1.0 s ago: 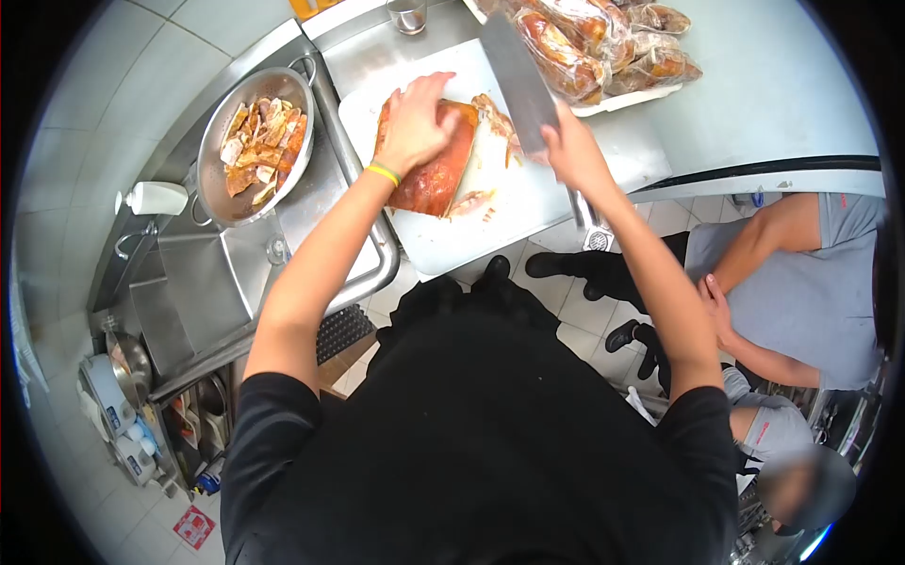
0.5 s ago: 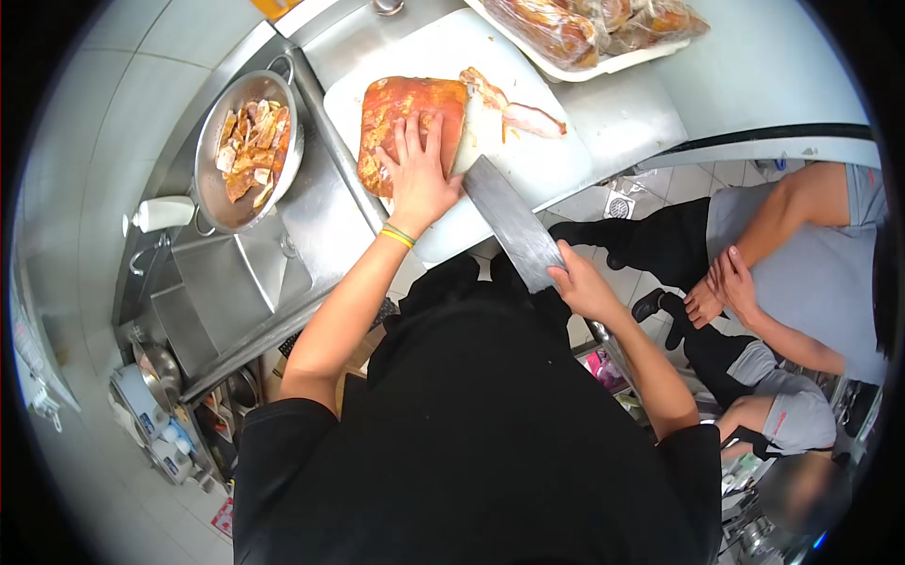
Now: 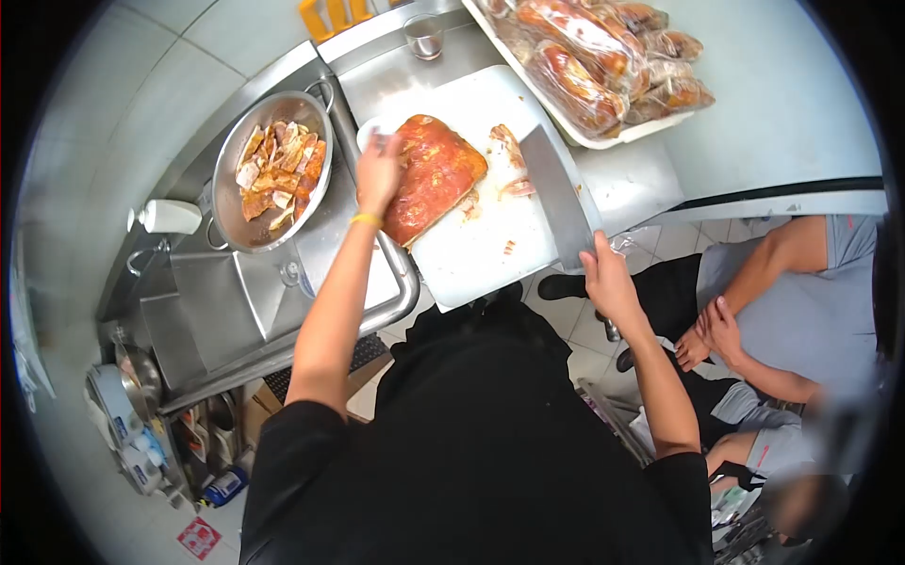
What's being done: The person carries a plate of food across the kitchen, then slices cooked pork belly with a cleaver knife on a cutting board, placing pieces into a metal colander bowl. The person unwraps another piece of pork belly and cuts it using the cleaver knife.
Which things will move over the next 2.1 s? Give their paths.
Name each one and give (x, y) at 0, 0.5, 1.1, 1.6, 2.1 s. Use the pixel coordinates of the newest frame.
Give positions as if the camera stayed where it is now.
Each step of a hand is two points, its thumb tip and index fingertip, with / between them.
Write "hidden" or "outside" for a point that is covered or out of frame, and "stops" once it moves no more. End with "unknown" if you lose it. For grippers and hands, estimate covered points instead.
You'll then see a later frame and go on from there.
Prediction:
cleaver knife: (560, 201) (480, 140) (484, 146) (464, 130) (470, 136)
slab of cooked pork belly: (428, 177) (443, 196) stops
left hand: (404, 139)/(381, 131) (453, 171)/(429, 146) (457, 162)/(438, 142) stops
right hand: (584, 256)/(592, 240) (521, 174)/(523, 158) (531, 183)/(528, 157) (503, 162)/(497, 141) (499, 170)/(499, 145)

